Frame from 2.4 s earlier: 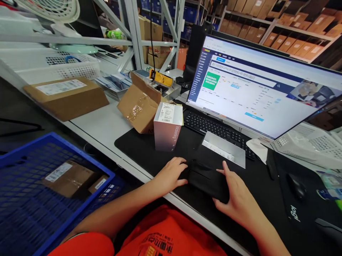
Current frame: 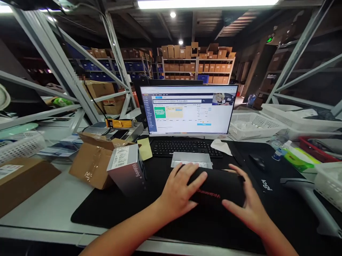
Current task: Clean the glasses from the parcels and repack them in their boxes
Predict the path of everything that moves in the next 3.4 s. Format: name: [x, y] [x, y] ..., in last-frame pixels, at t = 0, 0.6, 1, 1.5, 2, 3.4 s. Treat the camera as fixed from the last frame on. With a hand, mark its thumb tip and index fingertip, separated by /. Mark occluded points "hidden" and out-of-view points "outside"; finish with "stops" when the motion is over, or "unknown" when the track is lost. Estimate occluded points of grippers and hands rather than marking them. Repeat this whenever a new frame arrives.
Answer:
black zippered glasses case: [218, 188] [201, 155] [189, 161] [186, 162] [186, 163] [229, 179]
open silver inner box tray: [191, 161] [191, 161] [189, 164] [186, 165] [186, 166] [223, 184]
pink and silver glasses box sleeve: [127, 171] [127, 171] [127, 171] [127, 171] [127, 171] [166, 173]
left hand: [195, 199]/[202, 172] [183, 183]/[173, 160] [183, 183]/[175, 162] [181, 182]/[176, 161] [144, 164]/[120, 153] [143, 167]/[150, 163]
right hand: [225, 198]/[232, 167] [207, 147]/[217, 139] [200, 155]/[204, 159] [198, 162]/[199, 163] [193, 176]/[196, 166] [232, 203]/[246, 199]

